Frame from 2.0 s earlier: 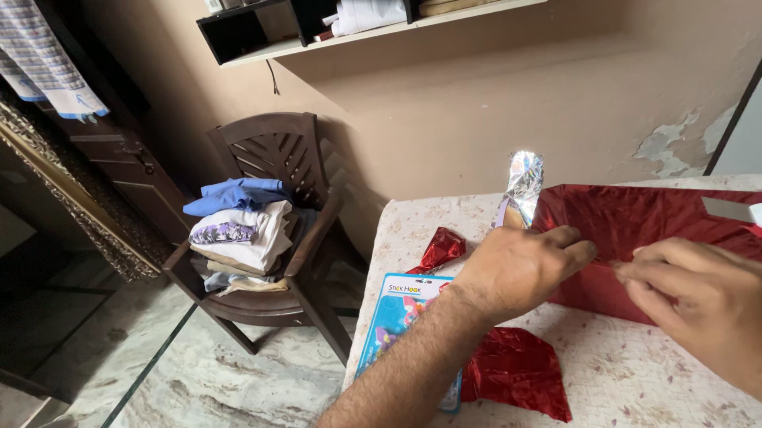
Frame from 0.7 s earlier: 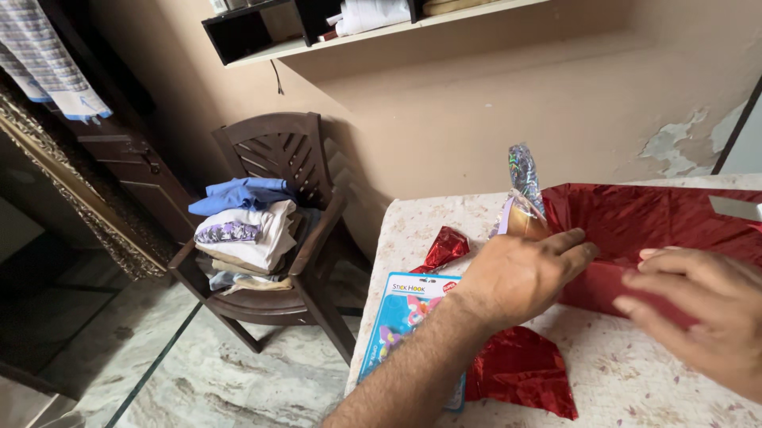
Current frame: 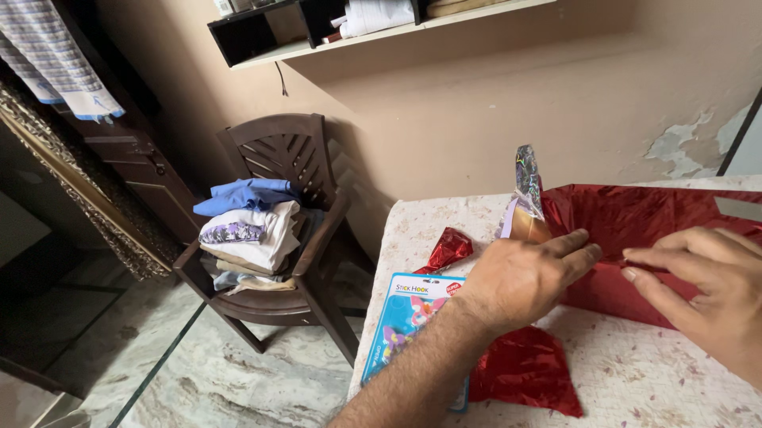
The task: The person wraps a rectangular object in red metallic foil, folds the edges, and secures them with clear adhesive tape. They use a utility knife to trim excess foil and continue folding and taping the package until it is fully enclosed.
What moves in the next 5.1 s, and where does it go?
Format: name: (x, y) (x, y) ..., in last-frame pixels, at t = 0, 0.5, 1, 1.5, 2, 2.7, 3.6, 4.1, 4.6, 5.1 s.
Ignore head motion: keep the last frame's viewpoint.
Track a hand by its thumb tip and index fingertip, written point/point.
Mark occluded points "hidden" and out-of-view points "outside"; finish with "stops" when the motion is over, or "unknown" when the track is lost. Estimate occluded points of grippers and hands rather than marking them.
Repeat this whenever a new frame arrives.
box wrapped in red metallic foil: (676, 238) (677, 237) (679, 265) (680, 268) (679, 260) (677, 240) (673, 238) (676, 239) (675, 252) (674, 255)
left hand: (562, 273)/(594, 246) (565, 273)/(593, 249) (565, 273)/(595, 249) (568, 274)/(593, 250) (569, 275)/(597, 249) (567, 275)/(595, 249) (570, 276)/(593, 250) (584, 272)/(583, 264) (638, 287)/(652, 253) (577, 279)/(582, 254)
right hand: (632, 276)/(633, 254) (637, 267)/(629, 243) (627, 256)/(638, 253) (616, 245)/(635, 242) (623, 274)/(636, 244) (634, 279)/(629, 256) (629, 275)/(627, 260) (630, 274)/(639, 262) (671, 243)/(657, 219) (655, 259)/(654, 225)

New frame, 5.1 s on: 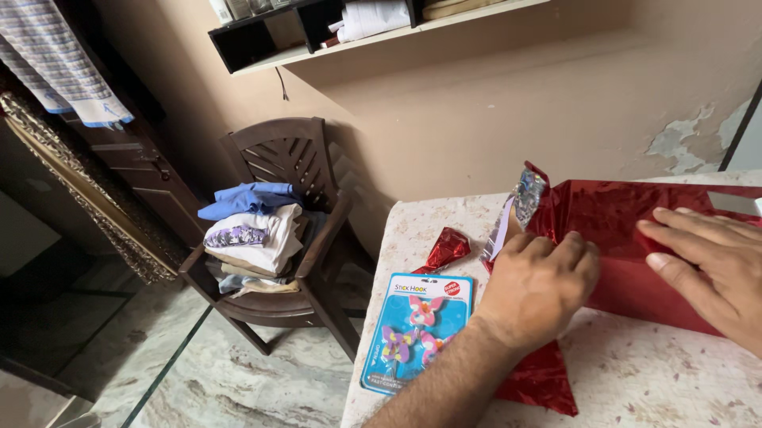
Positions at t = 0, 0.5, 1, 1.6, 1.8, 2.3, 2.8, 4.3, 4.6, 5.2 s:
box wrapped in red metallic foil: (673, 252) (670, 231) (670, 241) (683, 235) (686, 236) (683, 250) (684, 253) (675, 245) (678, 250) (686, 249)
left hand: (576, 277)/(581, 252) (718, 309)/(726, 249) (674, 244)/(614, 201) (694, 222)/(645, 181) (710, 223)/(657, 192) (646, 243)/(610, 203) (627, 267)/(588, 208) (650, 209)/(629, 186) (653, 233)/(625, 205) (700, 302)/(691, 271)
right hand: (655, 257)/(653, 222) (660, 285)/(657, 223) (652, 294)/(649, 223) (649, 306)/(654, 249) (653, 314)/(656, 249) (658, 282)/(655, 231) (660, 285)/(650, 229) (618, 307)/(633, 274) (628, 328)/(644, 282) outside

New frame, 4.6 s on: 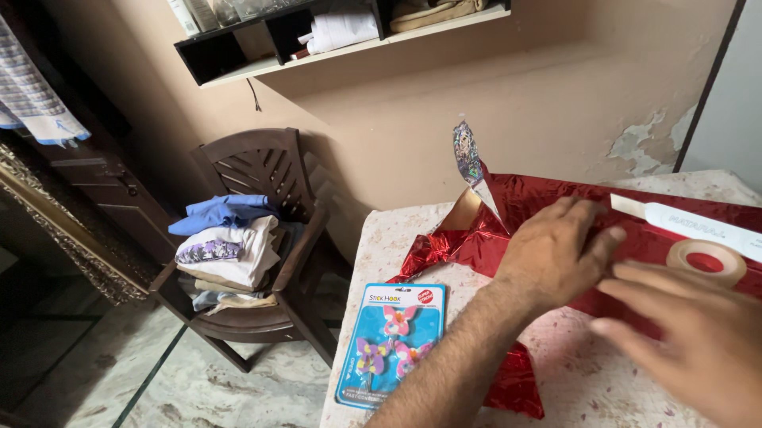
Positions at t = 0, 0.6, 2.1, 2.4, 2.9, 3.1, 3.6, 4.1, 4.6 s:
box wrapped in red metallic foil: (643, 250) (651, 249) (653, 266) stops
roll of clear adhesive tape: (705, 263) (705, 263) (705, 263) (705, 263) (702, 257) (686, 240) (728, 178) (724, 180) (726, 165)
left hand: (618, 235)/(593, 207) (664, 301)/(655, 271) (700, 222)/(679, 218) (692, 209)/(671, 212) (687, 206)/(679, 200) (701, 190)/(691, 189) (726, 181)/(714, 180) (707, 175)/(711, 177) (708, 175)/(707, 165)
right hand: (601, 327)/(614, 282) (732, 312)/(738, 291) unknown

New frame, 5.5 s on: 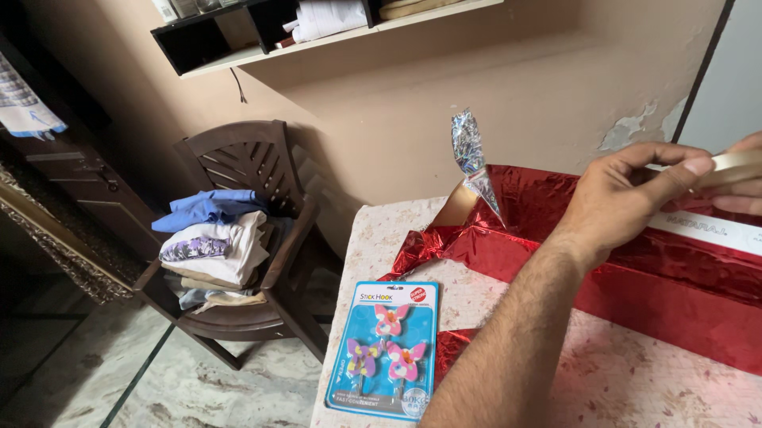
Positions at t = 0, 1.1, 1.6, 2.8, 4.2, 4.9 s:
roll of clear adhesive tape: (731, 168) (734, 172) (741, 170) (742, 166) (742, 172) (761, 173)
left hand: (702, 170)/(701, 170) (708, 178)/(702, 186) (705, 177)/(697, 161) (688, 175)/(691, 167) (684, 182)/(689, 186) (686, 184)/(689, 187)
right hand: (738, 161)/(713, 163) (740, 152)/(717, 158) (734, 149)/(714, 157) (710, 178)/(696, 180) (715, 185)/(693, 183) (709, 183)/(691, 193)

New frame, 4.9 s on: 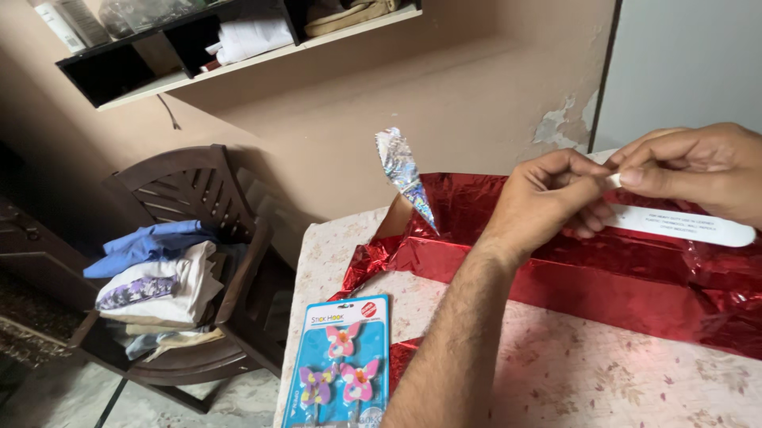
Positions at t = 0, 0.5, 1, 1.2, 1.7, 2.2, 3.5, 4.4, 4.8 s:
roll of clear adhesive tape: (623, 178) (622, 172) (625, 172) (623, 172) (619, 176) (629, 157) (636, 164) (626, 156) (620, 164)
left hand: (600, 177)/(603, 179) (600, 169)/(597, 184) (604, 170)/(605, 176) (599, 172)/(604, 177) (594, 171)/(602, 172) (591, 167)/(592, 168) (603, 167)/(611, 162) (588, 165)/(591, 168) (590, 178)/(586, 179)
right hand: (621, 173)/(609, 183) (614, 174)/(606, 187) (624, 170)/(613, 182) (622, 170)/(613, 180) (623, 171)/(613, 181) (609, 186)/(630, 165) (632, 170)/(622, 162) (610, 188)/(628, 159) (606, 197)/(621, 163)

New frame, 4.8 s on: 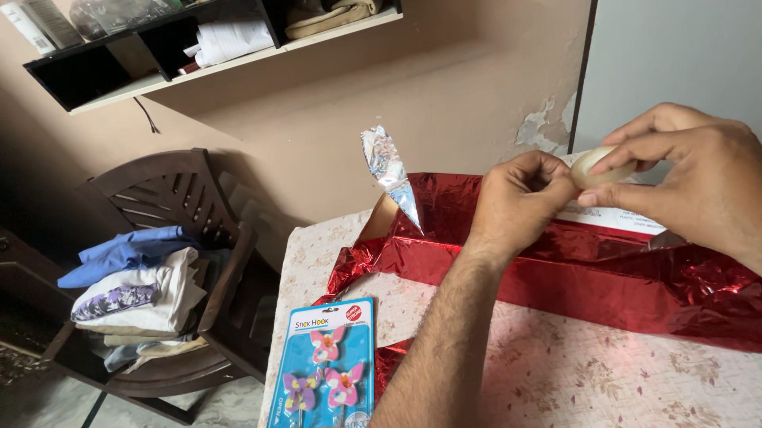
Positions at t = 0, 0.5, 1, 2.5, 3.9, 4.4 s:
roll of clear adhesive tape: (601, 168) (595, 166) (613, 158) (624, 162) (601, 179) (598, 185)
left hand: (572, 181)/(569, 182) (564, 170)/(564, 178) (578, 169)/(580, 159) (559, 173)/(567, 174) (564, 183)/(567, 188) (566, 183)/(571, 184)
right hand: (588, 200)/(602, 166) (608, 177)/(606, 170) (606, 179)/(614, 161) (643, 133)/(607, 162) (624, 167)/(605, 169) (635, 171)/(612, 169)

